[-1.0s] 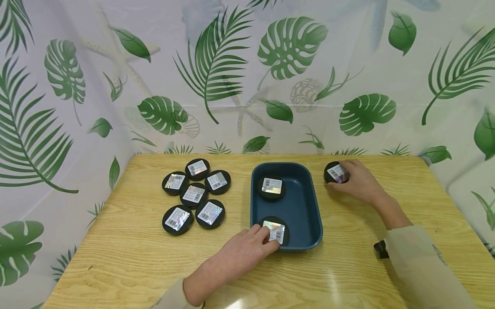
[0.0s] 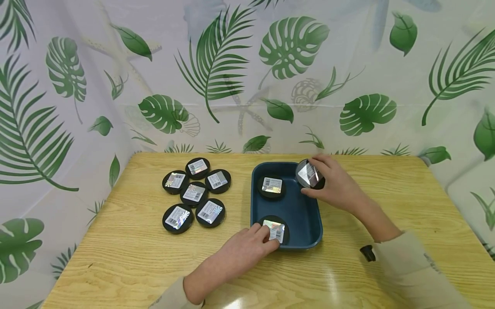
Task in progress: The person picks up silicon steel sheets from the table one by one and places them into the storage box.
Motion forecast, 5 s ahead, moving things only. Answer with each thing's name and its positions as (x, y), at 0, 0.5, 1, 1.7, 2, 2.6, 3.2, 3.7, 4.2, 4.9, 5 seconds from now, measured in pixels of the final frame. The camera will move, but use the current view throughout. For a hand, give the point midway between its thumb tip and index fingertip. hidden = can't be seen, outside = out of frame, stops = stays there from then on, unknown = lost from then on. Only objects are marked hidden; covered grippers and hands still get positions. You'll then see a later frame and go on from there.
black round disc with barcode label: (309, 174) (296, 187) (291, 198) (291, 204) (290, 206) (290, 208) (290, 208) (290, 209) (290, 209) (293, 203) (293, 203)
right hand: (309, 174) (296, 185) (292, 196) (290, 201) (289, 202) (289, 204) (290, 205) (290, 205) (293, 206) (312, 244) (314, 250)

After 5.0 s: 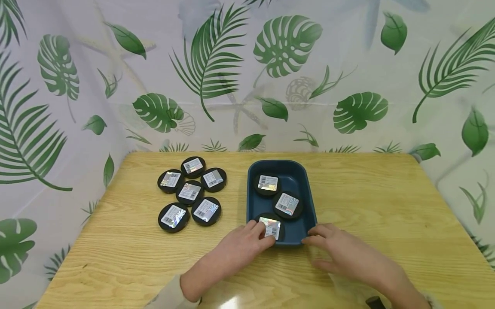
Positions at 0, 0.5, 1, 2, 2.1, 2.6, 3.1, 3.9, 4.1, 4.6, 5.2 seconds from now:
left hand: (273, 234) (273, 234) (270, 229) (271, 225) (271, 225) (270, 223) (250, 203) (226, 207) (225, 207) (227, 208) (229, 206)
right hand: (309, 246) (301, 240) (299, 233) (300, 228) stops

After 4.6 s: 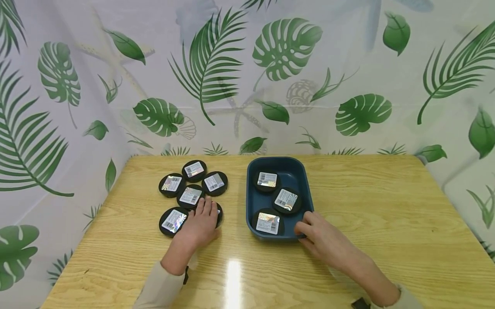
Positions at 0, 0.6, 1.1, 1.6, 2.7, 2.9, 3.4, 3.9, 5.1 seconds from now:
black round disc with barcode label: (209, 215) (212, 214) (214, 215) (216, 214) (218, 209) (219, 206) (229, 197) (248, 195) (271, 199)
left hand: (228, 212) (230, 210) (231, 212) (232, 211) (234, 205) (235, 201) (245, 193) (262, 192) (282, 198)

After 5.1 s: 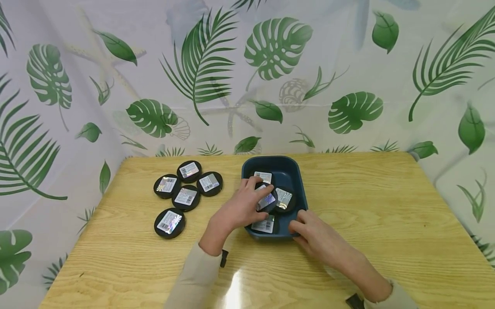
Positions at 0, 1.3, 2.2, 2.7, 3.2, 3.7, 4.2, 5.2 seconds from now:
black round disc with barcode label: (264, 198) (265, 217) (266, 220) stops
left hand: (277, 197) (278, 213) (281, 211) (280, 210) (277, 207) (273, 206) stops

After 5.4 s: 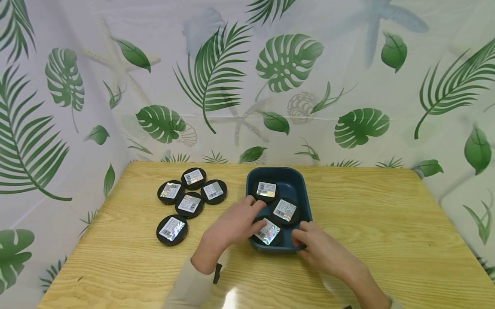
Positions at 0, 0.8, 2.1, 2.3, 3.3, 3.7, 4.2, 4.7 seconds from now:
left hand: (272, 210) (227, 184) (208, 197) (208, 199) (210, 200) stops

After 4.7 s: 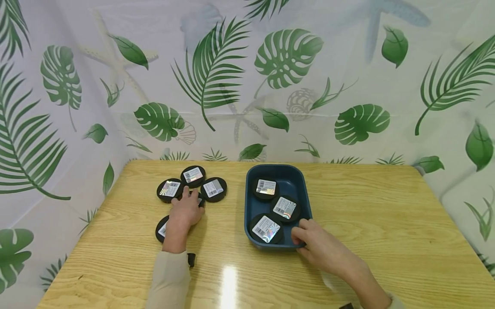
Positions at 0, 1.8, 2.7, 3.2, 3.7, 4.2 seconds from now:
black round disc with barcode label: (192, 201) (194, 198) (208, 195) (226, 199) (233, 202) (239, 204)
left hand: (211, 195) (213, 193) (227, 189) (243, 194) (250, 195) (255, 195)

